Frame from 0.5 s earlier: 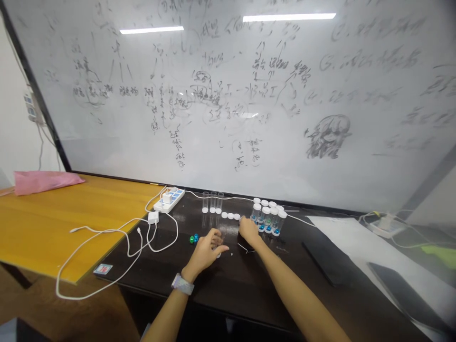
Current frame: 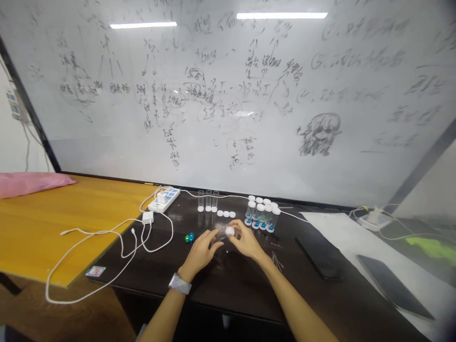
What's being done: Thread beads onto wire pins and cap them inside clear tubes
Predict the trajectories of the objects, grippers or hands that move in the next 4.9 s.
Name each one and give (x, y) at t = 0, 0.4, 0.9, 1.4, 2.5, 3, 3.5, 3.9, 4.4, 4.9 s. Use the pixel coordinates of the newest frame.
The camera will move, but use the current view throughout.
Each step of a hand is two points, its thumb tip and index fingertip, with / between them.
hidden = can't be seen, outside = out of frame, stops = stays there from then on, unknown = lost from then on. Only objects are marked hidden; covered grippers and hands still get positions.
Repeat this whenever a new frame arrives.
clear tube: (222, 235) (221, 236) (219, 237) (220, 235) (250, 220) stops
white tube cap: (229, 231) (230, 231) (226, 230) (228, 228) (253, 209) stops
blue bead: (191, 239) (191, 239) (191, 239) (191, 239) (191, 239) (191, 239) (193, 236) (206, 226) (219, 247) (226, 246)
straight wire pin: hidden hidden hidden hidden hidden hidden hidden (276, 261) (265, 234) (230, 234)
left hand: (221, 242)/(222, 228) (221, 243)/(224, 229) (221, 240)/(223, 234) (222, 240)/(221, 230) (197, 223)/(199, 222) (194, 242)/(193, 237) (195, 237)/(195, 234) (208, 227)/(207, 221) (223, 251)/(225, 246) (229, 249)/(230, 242)
right hand: (229, 233)/(229, 227) (231, 234)/(228, 226) (227, 232)/(223, 231) (223, 236)/(223, 223) (251, 213)/(250, 205) (246, 234)/(242, 234) (262, 230)/(259, 231) (278, 260)/(283, 267) (263, 238)/(262, 240) (233, 228)/(231, 230)

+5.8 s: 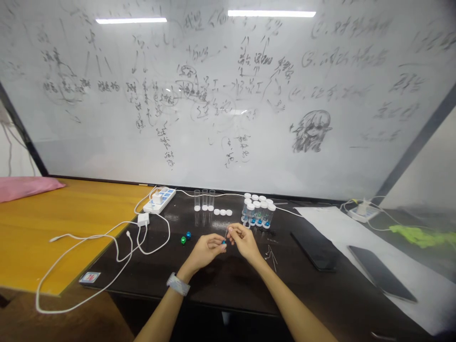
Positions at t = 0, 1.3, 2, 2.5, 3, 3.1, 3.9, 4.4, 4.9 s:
blue bead: (224, 242) (215, 235) (216, 236) stops
straight wire pin: (226, 236) (213, 235) (216, 235) stops
left hand: (228, 247)/(227, 241) (219, 238)/(216, 232) (220, 240)/(217, 233) (221, 240)/(219, 235) stops
right hand: (229, 228)/(227, 230) (227, 249)/(226, 251) (220, 233)/(219, 237) (221, 235)/(219, 240) (221, 236)/(219, 242) (221, 235)/(219, 242) (223, 234)/(219, 237) stops

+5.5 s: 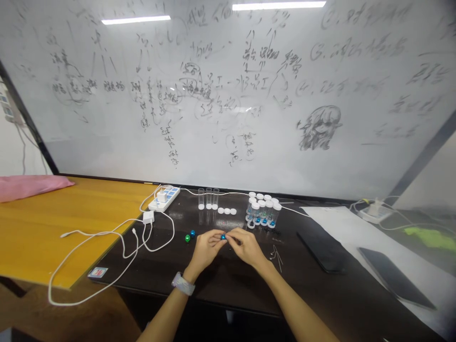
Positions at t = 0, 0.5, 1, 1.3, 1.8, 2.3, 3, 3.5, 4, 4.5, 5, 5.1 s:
bent silver wire piece: hidden hidden hidden hidden (244, 241) (234, 229) (229, 232) (227, 234) stops
right hand: (228, 236)/(222, 238) (228, 237)/(224, 240) (228, 235)/(224, 237) (227, 234)/(223, 239) (245, 239)/(245, 240) (236, 227)/(232, 229) (230, 231)/(228, 230) (229, 235)/(227, 235) (226, 235)/(228, 232) (227, 235)/(227, 240) (229, 240)/(224, 239) (230, 239)/(223, 238)

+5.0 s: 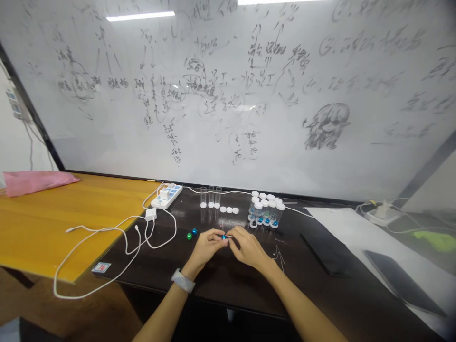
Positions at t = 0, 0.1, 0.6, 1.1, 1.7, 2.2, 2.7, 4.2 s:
straight wire pin: (223, 229) (223, 229) (223, 230) (223, 231) (223, 231) (221, 231) (218, 229) (215, 224)
right hand: (230, 239)/(226, 238) (232, 238)/(225, 237) (230, 237)/(229, 237) (232, 237)/(225, 236) (230, 237)/(228, 240) (228, 236)/(228, 239) (230, 232)/(226, 233) (236, 230)/(234, 239)

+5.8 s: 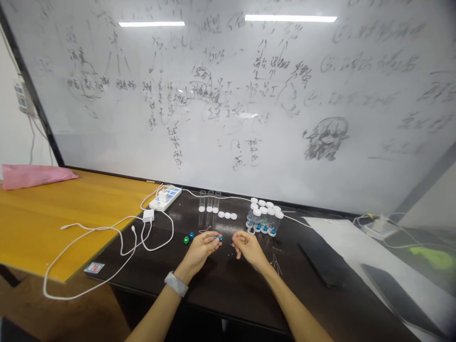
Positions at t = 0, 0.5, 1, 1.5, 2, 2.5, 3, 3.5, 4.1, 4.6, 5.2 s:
right hand: (231, 237)/(232, 241) (226, 241)/(225, 238) (225, 244)/(227, 240) (227, 238)/(228, 245) (230, 234)/(228, 252) (230, 234)/(231, 255) (227, 238)/(226, 241) (226, 241)/(226, 240) (231, 236)/(228, 253) (230, 244)/(228, 245) (231, 238)/(229, 245)

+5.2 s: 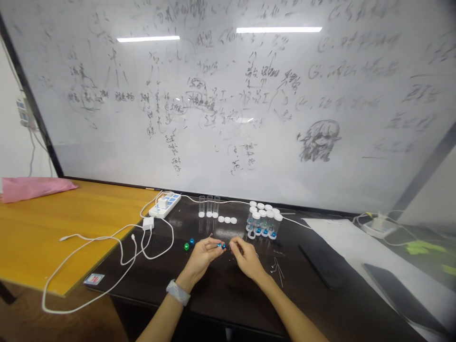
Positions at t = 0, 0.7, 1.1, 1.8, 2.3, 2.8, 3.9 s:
right hand: (231, 243)/(230, 250) (230, 243)/(229, 258) (229, 251)/(228, 243) (227, 252)/(227, 241) (228, 248)/(226, 246) stops

